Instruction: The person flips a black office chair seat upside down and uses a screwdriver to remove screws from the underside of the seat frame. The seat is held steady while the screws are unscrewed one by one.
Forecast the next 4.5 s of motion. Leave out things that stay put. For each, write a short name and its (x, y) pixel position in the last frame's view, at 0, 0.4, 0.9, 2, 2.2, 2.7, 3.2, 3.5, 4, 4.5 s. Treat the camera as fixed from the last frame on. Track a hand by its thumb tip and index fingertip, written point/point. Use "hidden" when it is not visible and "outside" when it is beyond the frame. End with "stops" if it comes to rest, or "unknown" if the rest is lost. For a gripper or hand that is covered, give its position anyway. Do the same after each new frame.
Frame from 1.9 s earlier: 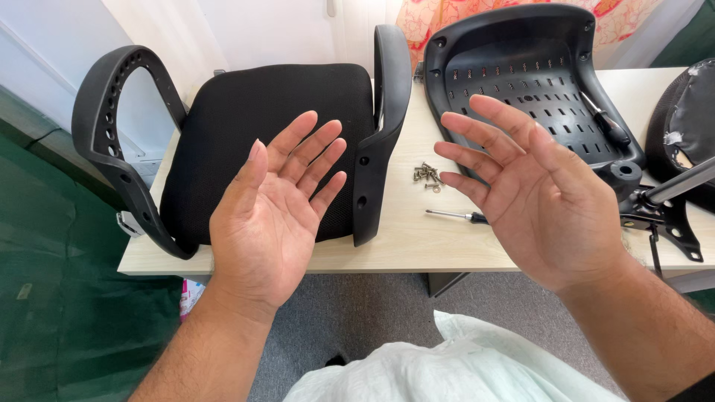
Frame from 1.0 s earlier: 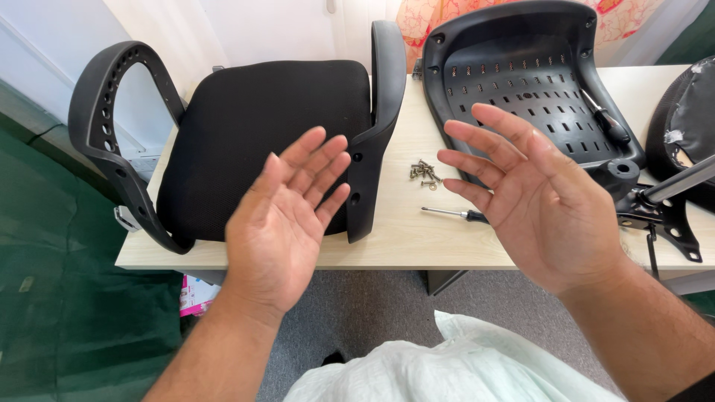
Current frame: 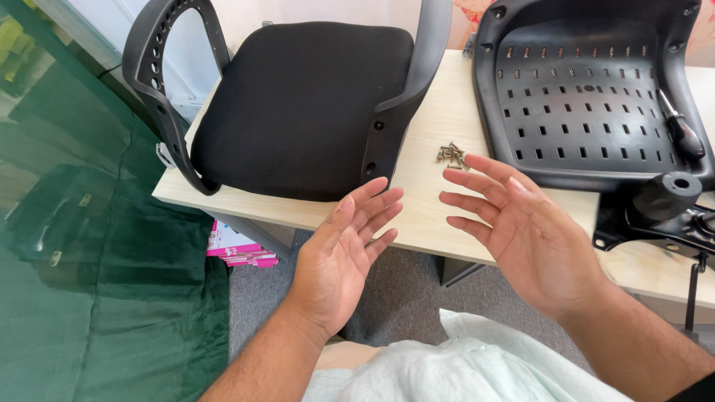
black chair seat with armrests: (304, 109) (304, 109) (304, 109) (304, 109) (303, 120) (317, 124) (315, 123) (300, 116) (234, 32) (234, 13)
left hand: (344, 194)/(384, 182) (277, 142)/(326, 137) (183, 102)/(240, 102) (168, 104)/(138, 71) (165, 94)/(94, 55) (181, 106)/(153, 92) (168, 86)/(177, 97) (144, 31)/(158, 44) outside outside
right hand: (516, 179)/(464, 160) (433, 133)/(398, 119) (372, 108)/(366, 95) (374, 102)/(382, 74) (390, 98)/(416, 61) (407, 104)/(419, 100) (405, 110)/(420, 95) (410, 113)/(426, 101) (354, 130)/(357, 141) outside

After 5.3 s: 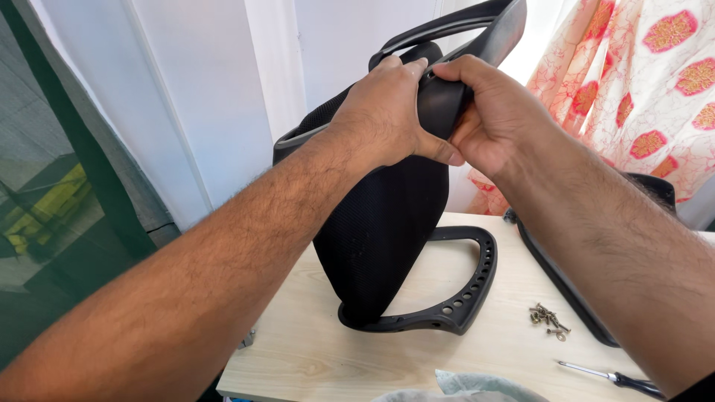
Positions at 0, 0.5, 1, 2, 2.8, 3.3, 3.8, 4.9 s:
black chair seat with armrests: (378, 201) (376, 190) (375, 189) (381, 187) (383, 228) (385, 234) (379, 230) (388, 239)
black-handled screwdriver: (614, 377) (614, 377) (614, 377) (614, 377) (614, 377) (614, 377) (614, 377) (623, 333)
left hand: (459, 169)/(420, 67) (407, 233)/(411, 232) (313, 227)/(345, 194) (365, 166)/(378, 180) (384, 284)/(385, 280) (383, 293)/(385, 286) (395, 287)/(404, 294) (404, 288)/(402, 296)
right hand: (444, 63)/(439, 69) (475, 55)/(474, 57) (465, 72)/(464, 63) (578, 237)/(550, 223) (506, 306)/(495, 304) (497, 287)/(480, 292) (487, 286)/(470, 291) (598, 357)/(592, 345)

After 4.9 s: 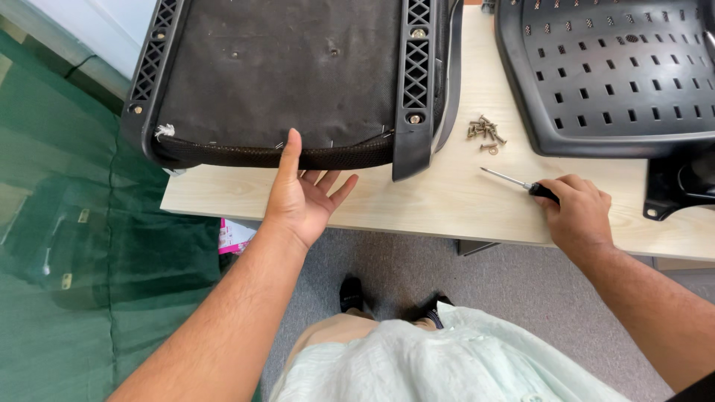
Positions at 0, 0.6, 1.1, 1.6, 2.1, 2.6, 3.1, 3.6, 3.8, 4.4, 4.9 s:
black chair seat with armrests: (288, 67) (285, 61) (280, 73) (292, 70) (297, 89) (302, 67) (292, 66) (292, 61) (291, 59) (290, 54) (291, 47)
black-handled screwdriver: (538, 190) (518, 161) (476, 191) (482, 185) (535, 116) (538, 99) (488, 83) (474, 76) (462, 62) (442, 36) (444, 31)
left hand: (295, 135)/(317, 142) (322, 137)/(340, 150) (338, 144)/(349, 150) (424, 155)/(387, 142) (418, 142)/(382, 147) (423, 145)/(406, 137) (417, 145)/(399, 139) (415, 144)/(394, 139) (415, 144)/(398, 140) stops
right hand: (541, 200)/(540, 187) (509, 184)/(517, 167) (468, 213)/(482, 196) (491, 206)/(485, 191) (565, 132)/(562, 105) (554, 103)/(561, 79) (499, 75)/(526, 10) (485, 74)/(484, 17) (452, 29)/outside outside (425, 6)/outside

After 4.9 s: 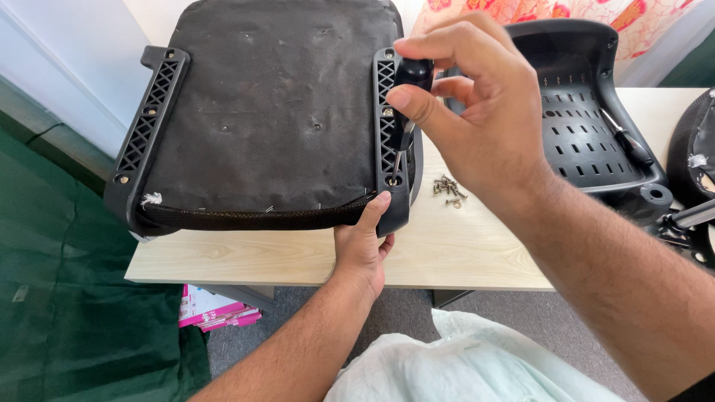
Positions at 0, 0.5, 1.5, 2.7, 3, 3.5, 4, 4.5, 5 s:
right hand: (389, 99)/(401, 54) (409, 95)/(405, 57) (396, 98)/(387, 54) (399, 98)/(396, 52) (391, 101)/(388, 48) (387, 98)/(398, 46) (399, 85)/(430, 37) (394, 90)/(393, 50) (402, 84)/(410, 41)

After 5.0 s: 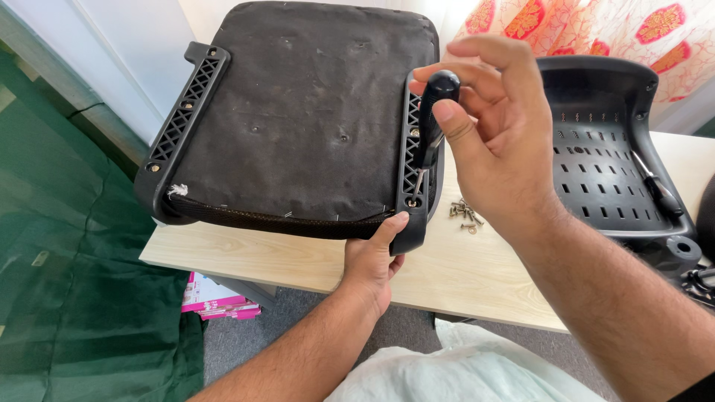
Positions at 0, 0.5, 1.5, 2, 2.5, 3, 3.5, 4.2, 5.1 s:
black-handled screwdriver: (429, 134) (435, 133) (448, 131) (445, 129) (444, 127) (443, 126) (436, 129) stops
right hand: (438, 109)/(451, 66) (434, 89)/(455, 63) (472, 88)/(485, 58) (459, 91)/(477, 57) (468, 78)/(474, 53) (463, 75)/(473, 47) (439, 79)/(453, 56) (451, 93)/(462, 56) (436, 88)/(434, 52)

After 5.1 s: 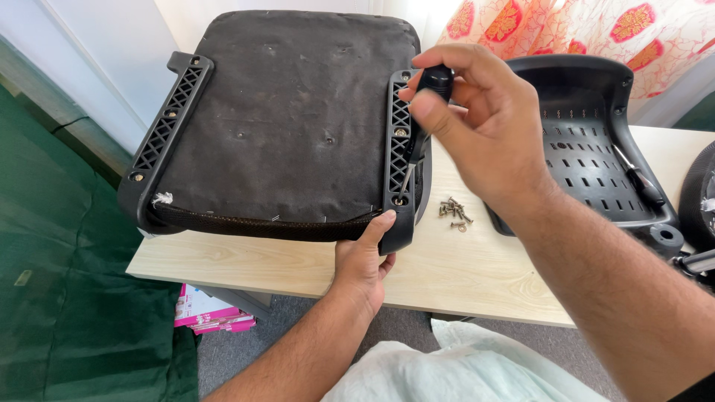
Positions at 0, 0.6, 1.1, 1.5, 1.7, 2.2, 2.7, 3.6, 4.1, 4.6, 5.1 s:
black-handled screwdriver: (420, 134) (424, 133) (421, 133) (415, 130) (407, 133) (419, 129) (433, 126) (438, 129) (437, 128) (429, 130) (419, 129)
right hand: (418, 93)/(415, 58) (412, 97)/(423, 59) (415, 99)/(448, 63) (421, 105)/(426, 56) (400, 104)/(408, 57) (432, 91)/(431, 58) (444, 81)/(452, 41) (459, 87)/(464, 55) (459, 91)/(463, 53) (443, 101)/(452, 57) (431, 87)/(427, 54)

